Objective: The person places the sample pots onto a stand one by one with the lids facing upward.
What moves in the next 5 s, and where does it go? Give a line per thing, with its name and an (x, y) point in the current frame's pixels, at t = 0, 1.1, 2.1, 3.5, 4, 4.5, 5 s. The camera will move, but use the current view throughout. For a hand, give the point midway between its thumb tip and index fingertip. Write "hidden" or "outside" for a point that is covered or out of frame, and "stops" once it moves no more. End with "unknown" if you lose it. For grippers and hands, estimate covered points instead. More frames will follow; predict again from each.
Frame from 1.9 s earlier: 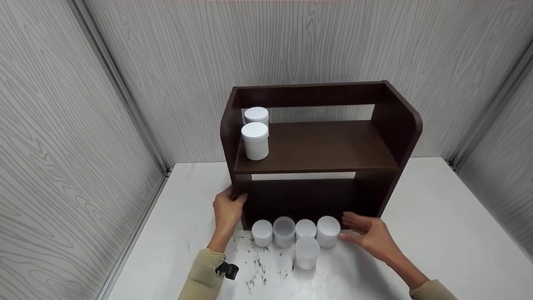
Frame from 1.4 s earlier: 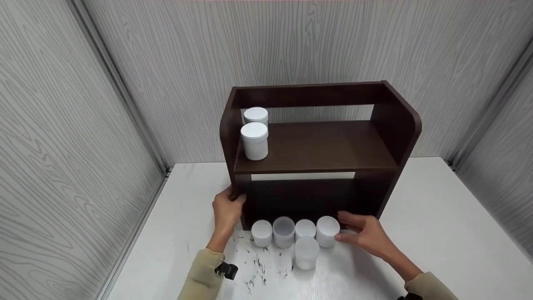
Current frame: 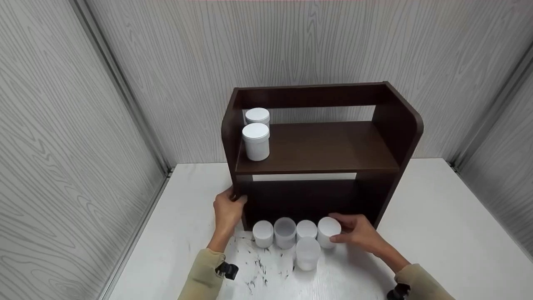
white plastic pot with lid: (329, 232) (331, 233) (332, 235) (337, 231) (336, 227) (335, 221) (333, 213)
right hand: (326, 222) (328, 224) (329, 225) (334, 220) (334, 217) (333, 211) (330, 202)

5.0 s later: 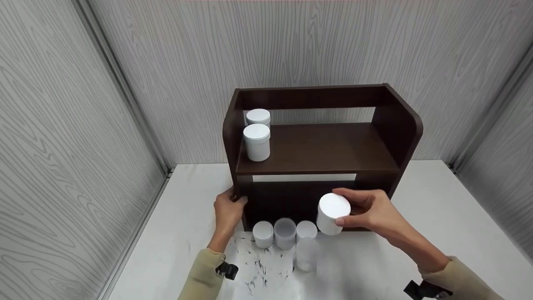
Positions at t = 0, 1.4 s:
white plastic pot with lid: (333, 213) (327, 169)
right hand: (330, 203) (326, 156)

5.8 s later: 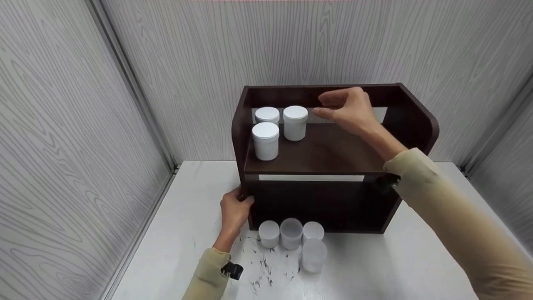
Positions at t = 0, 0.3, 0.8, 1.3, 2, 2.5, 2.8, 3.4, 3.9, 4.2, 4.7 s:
right hand: (313, 101) (328, 119) (353, 169) (353, 207) (345, 239) (335, 250) (326, 252) (317, 248) (314, 247) (313, 246) (318, 250)

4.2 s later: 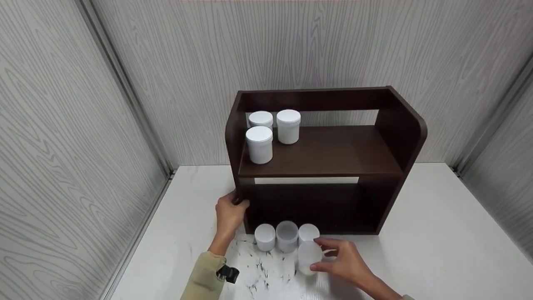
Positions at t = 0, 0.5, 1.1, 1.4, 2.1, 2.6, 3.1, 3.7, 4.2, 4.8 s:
translucent plastic pot with lid: (310, 258) (315, 260) (321, 261) (324, 261) (327, 259) (328, 258) (328, 258) (329, 257) (330, 252) (332, 245)
right hand: (308, 248) (313, 252) (318, 251) (322, 250) (325, 248) (326, 247) (326, 248) (327, 246) (328, 241) (328, 235)

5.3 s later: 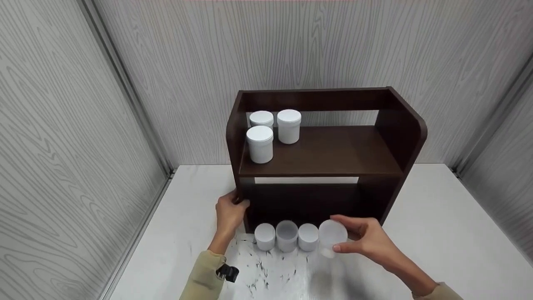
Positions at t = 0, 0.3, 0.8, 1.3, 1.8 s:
translucent plastic pot with lid: (331, 238) (331, 234) (328, 221) (322, 203) (316, 177)
right hand: (328, 228) (328, 224) (324, 210) (320, 191) (314, 165)

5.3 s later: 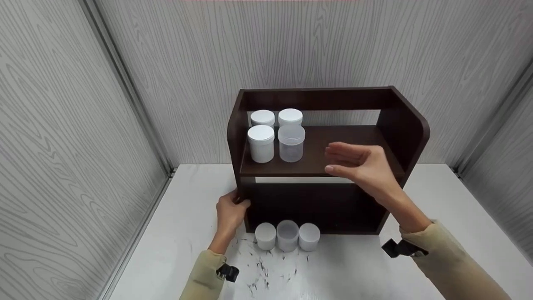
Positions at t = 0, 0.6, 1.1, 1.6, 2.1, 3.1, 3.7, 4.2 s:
right hand: (324, 153) (339, 193) (335, 219) (325, 232) (316, 231) (306, 226) stops

